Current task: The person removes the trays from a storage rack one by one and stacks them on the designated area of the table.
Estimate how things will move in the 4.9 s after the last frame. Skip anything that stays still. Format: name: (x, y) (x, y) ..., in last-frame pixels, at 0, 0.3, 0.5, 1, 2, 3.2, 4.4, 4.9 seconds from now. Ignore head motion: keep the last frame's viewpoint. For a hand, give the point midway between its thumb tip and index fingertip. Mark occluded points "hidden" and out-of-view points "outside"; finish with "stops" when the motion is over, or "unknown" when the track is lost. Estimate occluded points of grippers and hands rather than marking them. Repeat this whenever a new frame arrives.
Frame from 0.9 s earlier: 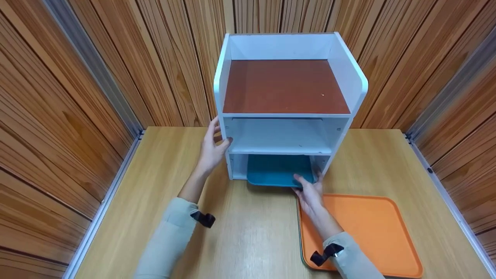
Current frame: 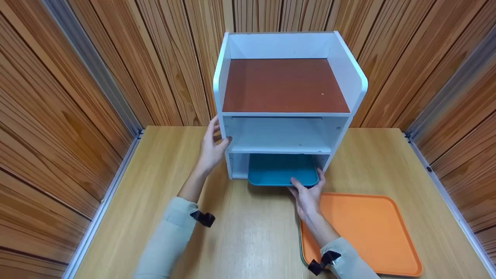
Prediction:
blue rectangular plastic tray: (281, 164) (283, 165) (285, 166) (286, 169) (288, 180) (300, 202) (325, 214) (337, 222)
right hand: (311, 174) (315, 174) (316, 175) (322, 179) (335, 183) (349, 186) (372, 190) (381, 196)

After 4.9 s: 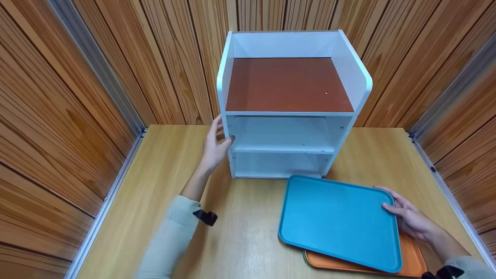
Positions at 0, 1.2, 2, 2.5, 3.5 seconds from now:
blue rectangular plastic tray: (340, 222) hidden (363, 229) (362, 229) (361, 232)

